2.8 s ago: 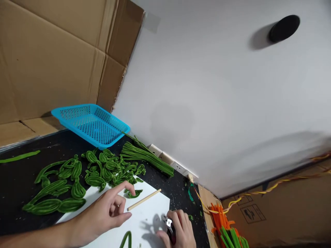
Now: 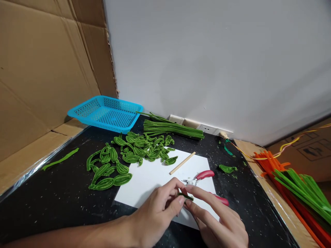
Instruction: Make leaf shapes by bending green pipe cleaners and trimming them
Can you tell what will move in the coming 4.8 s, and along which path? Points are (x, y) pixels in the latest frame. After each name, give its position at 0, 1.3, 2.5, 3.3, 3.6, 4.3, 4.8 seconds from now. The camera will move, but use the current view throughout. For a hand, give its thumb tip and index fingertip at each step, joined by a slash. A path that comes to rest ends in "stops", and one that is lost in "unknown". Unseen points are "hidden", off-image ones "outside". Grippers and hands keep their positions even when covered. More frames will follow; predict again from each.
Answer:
short bent green pipe cleaner: (185, 196) (186, 197) (183, 198) (181, 202) (181, 199) (186, 205) (187, 206)
left hand: (188, 194)/(187, 198) (193, 196)/(186, 201) (193, 200)/(185, 201) (190, 207)/(186, 211) (189, 204)/(187, 210) (195, 213)/(188, 219) (195, 210)/(186, 219)
right hand: (194, 204)/(185, 202) (199, 203)/(192, 199) (195, 204)/(192, 205) (189, 206)/(189, 216) (187, 200)/(187, 209) (189, 200)/(188, 206) (202, 211)/(190, 204)

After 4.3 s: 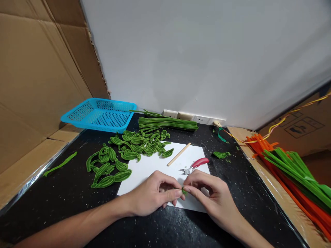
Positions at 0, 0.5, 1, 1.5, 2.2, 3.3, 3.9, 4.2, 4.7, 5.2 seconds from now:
short bent green pipe cleaner: (183, 191) (183, 191) (183, 196) (181, 186) (181, 184) hidden (174, 180) (178, 183) (174, 187) (176, 187)
left hand: (190, 196)/(185, 202) (189, 193)/(183, 202) (190, 203)/(181, 206) (186, 188)/(180, 195) (185, 183)/(179, 192) (175, 195)/(181, 199) (181, 179)/(175, 186) (184, 182)/(174, 190) (184, 189)/(174, 193) (173, 194)/(174, 200)
right hand: (185, 185)/(185, 191) (197, 194)/(186, 189) (203, 206)/(184, 194) (201, 200)/(185, 187) (200, 199)/(183, 186) (180, 186)/(181, 193) (191, 187)/(184, 184) (189, 189)/(182, 185) (185, 189)/(179, 191) (175, 192)/(183, 201)

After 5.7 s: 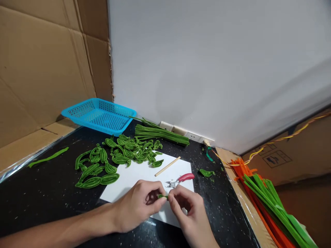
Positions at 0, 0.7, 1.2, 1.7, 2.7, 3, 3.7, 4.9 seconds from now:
short bent green pipe cleaner: (162, 196) (159, 199) (166, 207) (165, 207) (161, 196) (164, 200) hidden hidden
left hand: (166, 201)/(162, 205) (174, 206)/(161, 207) (170, 209)/(159, 212) (171, 209)/(160, 211) (164, 199)/(161, 207) (168, 200)/(159, 205) (172, 210)/(159, 213) (170, 210)/(159, 211)
right hand: (166, 194)/(168, 207) (172, 206)/(165, 210) (171, 209)/(166, 215) (171, 208)/(165, 217) (167, 197)/(168, 210) (172, 202)/(164, 204) (171, 206)/(167, 219) (170, 208)/(164, 215)

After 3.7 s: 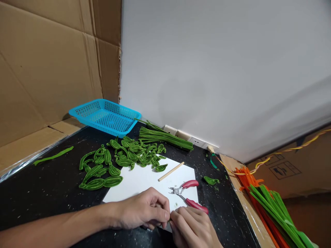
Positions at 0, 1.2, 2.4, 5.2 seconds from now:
left hand: (179, 220)/(164, 222) (178, 221)/(164, 220) (165, 212)/(160, 223) unknown
right hand: (176, 215)/(172, 229) (175, 218)/(169, 225) (170, 209)/(166, 214) unknown

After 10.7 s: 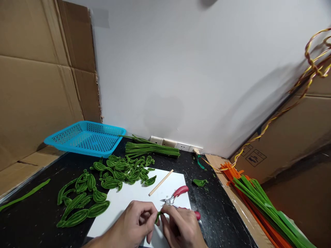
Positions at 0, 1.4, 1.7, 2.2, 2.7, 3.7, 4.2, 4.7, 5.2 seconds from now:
left hand: (165, 215)/(153, 227) (160, 205)/(152, 216) (161, 207)/(152, 216) (163, 218)/(157, 219) (163, 213)/(153, 223) (157, 230)/(149, 232) (154, 228)/(150, 233) (152, 228)/(149, 234) (153, 223)/(150, 231)
right hand: (165, 215)/(160, 214) (166, 216)/(160, 217) (166, 215)/(162, 217) (167, 217)/(164, 223) (166, 217)/(162, 220) (163, 220)/(162, 233) (163, 217)/(159, 222) (163, 219)/(160, 230) (161, 217)/(160, 228)

